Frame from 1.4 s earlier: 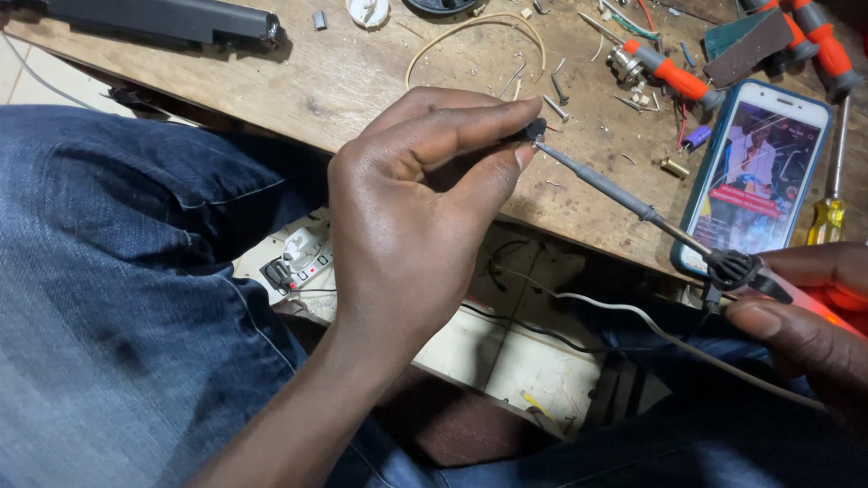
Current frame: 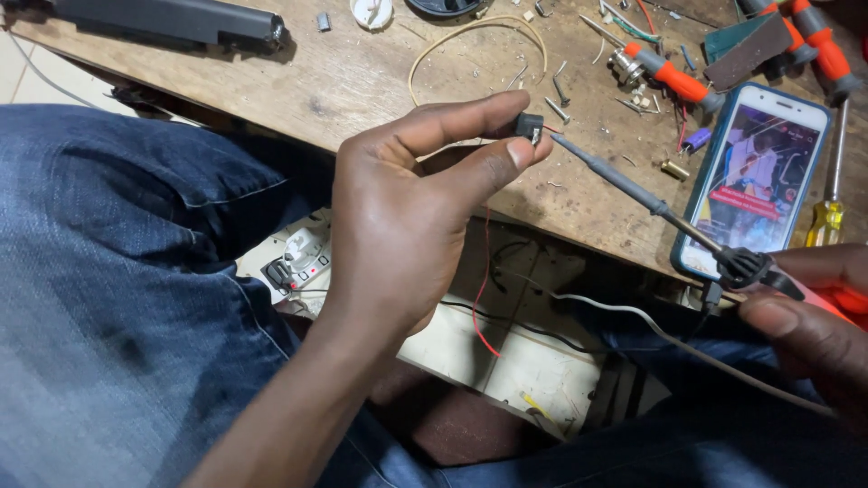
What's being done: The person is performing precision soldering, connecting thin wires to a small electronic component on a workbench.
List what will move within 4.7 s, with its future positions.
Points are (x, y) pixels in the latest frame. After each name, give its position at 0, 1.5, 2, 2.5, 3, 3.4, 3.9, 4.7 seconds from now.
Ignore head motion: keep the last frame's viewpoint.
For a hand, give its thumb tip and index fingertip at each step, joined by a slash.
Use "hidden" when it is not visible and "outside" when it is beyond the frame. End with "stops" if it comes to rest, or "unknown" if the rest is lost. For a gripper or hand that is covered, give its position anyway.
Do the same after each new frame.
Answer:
right hand: (753, 313)/(755, 267) (742, 301)/(744, 284) (743, 306)/(742, 287) (733, 308)/(734, 281) (735, 309)/(729, 286) (746, 310)/(746, 284) stops

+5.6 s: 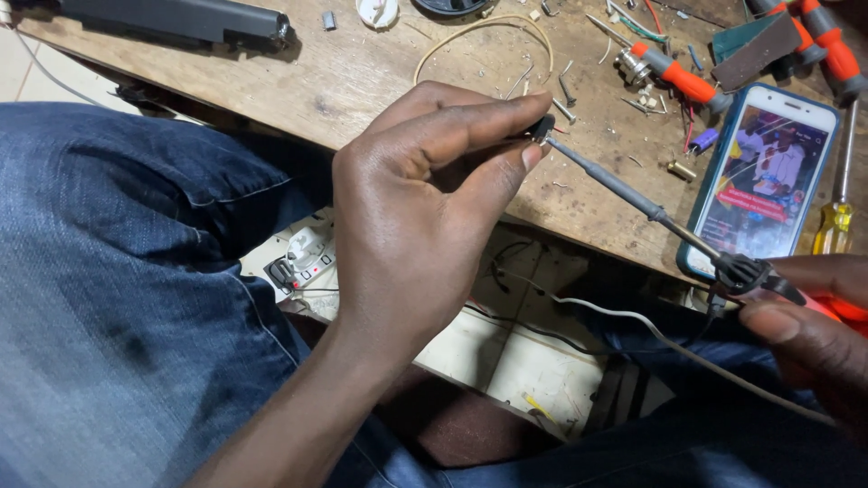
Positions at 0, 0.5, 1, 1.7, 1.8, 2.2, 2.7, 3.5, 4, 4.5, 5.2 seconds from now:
soldering iron with glowing red handle: (738, 274) (741, 274) (740, 273) (737, 272) (737, 272) (737, 272) (738, 275) (810, 215) (678, 125) (668, 131) (669, 129)
small black DC jack with red and black wires: (542, 126) (544, 125) (544, 125) (541, 124) (541, 125) (541, 125) (542, 123) (551, 121) (585, 153) (587, 158) (595, 165)
left hand: (542, 146)/(542, 96) (547, 147)/(543, 96) (545, 151)/(542, 94) (540, 148)/(542, 95) (542, 146)/(539, 93) (542, 143)/(539, 95) (540, 144)/(541, 97) (540, 148)/(543, 101) (582, 185)/(574, 131) (592, 190)/(575, 140) (600, 186)/(596, 148)
right hand: (749, 312)/(745, 283) (750, 314)/(753, 281) (745, 313)/(749, 280) (745, 315)/(751, 278) (742, 313)/(752, 280) (738, 313)/(724, 297) (742, 314)/(731, 277) (789, 261)/(758, 247) (607, 180)/(617, 142) (607, 180)/(621, 156) (625, 185)/(629, 209)

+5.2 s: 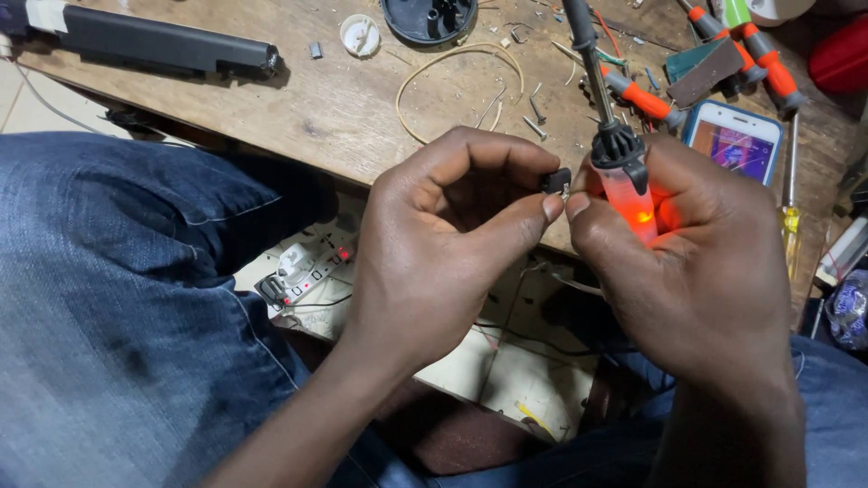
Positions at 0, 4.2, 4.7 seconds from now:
soldering iron with glowing red handle: (617, 148) hidden (673, 182)
small black DC jack with red and black wires: (555, 180) hidden (563, 231)
left hand: (558, 199)/(553, 166) (573, 354)/(623, 344) (547, 248)/(555, 216)
right hand: (583, 198)/(587, 219) outside/(836, 171) (595, 237)/(591, 225)

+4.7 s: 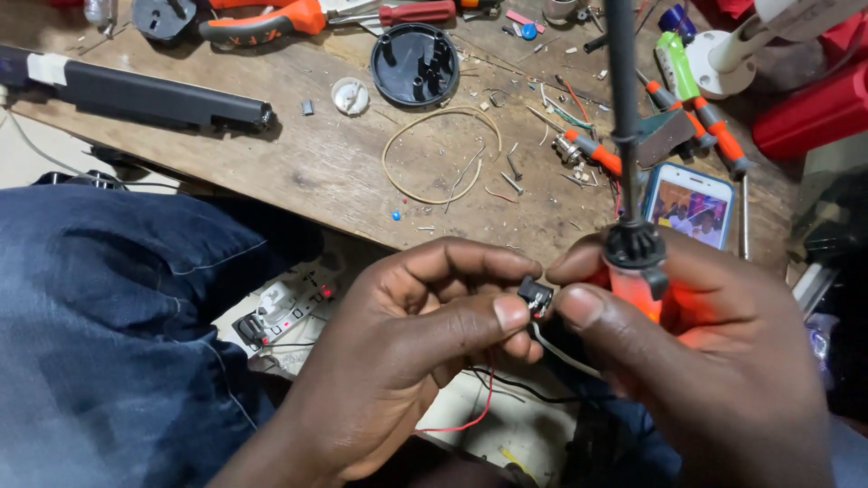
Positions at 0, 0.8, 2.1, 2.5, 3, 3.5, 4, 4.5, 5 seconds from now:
soldering iron with glowing red handle: (633, 247) (616, 231) (599, 216) (601, 215) (602, 210) (611, 207) (606, 210) (610, 208) (616, 206)
small black DC jack with red and black wires: (534, 291) (533, 281) (531, 271) (530, 267) (528, 264) (540, 252) (533, 256) (536, 254) (542, 252)
left hand: (519, 308)/(527, 275) (513, 296)/(524, 261) (521, 291)/(533, 249) (518, 289)/(533, 244) (519, 291)/(530, 239) (519, 274)/(517, 263) (509, 275)/(507, 275) (520, 275)/(518, 275) (527, 287)/(516, 263)
right hand: (564, 296)/(562, 283) (555, 279)/(547, 274) (547, 276)/(549, 261) (549, 271)/(544, 270) (553, 260)/(545, 273) (556, 261)/(558, 274) (552, 264)/(558, 287) (560, 262)/(555, 278) (569, 262)/(557, 262)

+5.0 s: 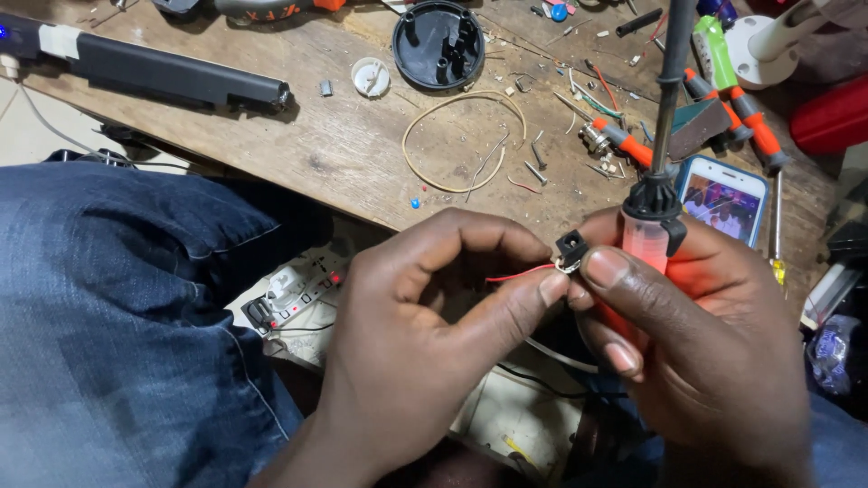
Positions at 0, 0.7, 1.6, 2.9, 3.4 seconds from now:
soldering iron with glowing red handle: (652, 199) (621, 200) (620, 201) (723, 322) (707, 322)
small black DC jack with red and black wires: (571, 247) (556, 251) (549, 248) (487, 198) (497, 205)
left hand: (556, 284)/(544, 258) (537, 273)/(531, 260) (538, 265)/(544, 218) (469, 211)/(474, 197) (476, 215)/(481, 204)
right hand: (598, 258)/(583, 256) (573, 248)/(555, 239) (561, 256)/(555, 235) (719, 374)/(715, 387) (709, 363)/(701, 292)

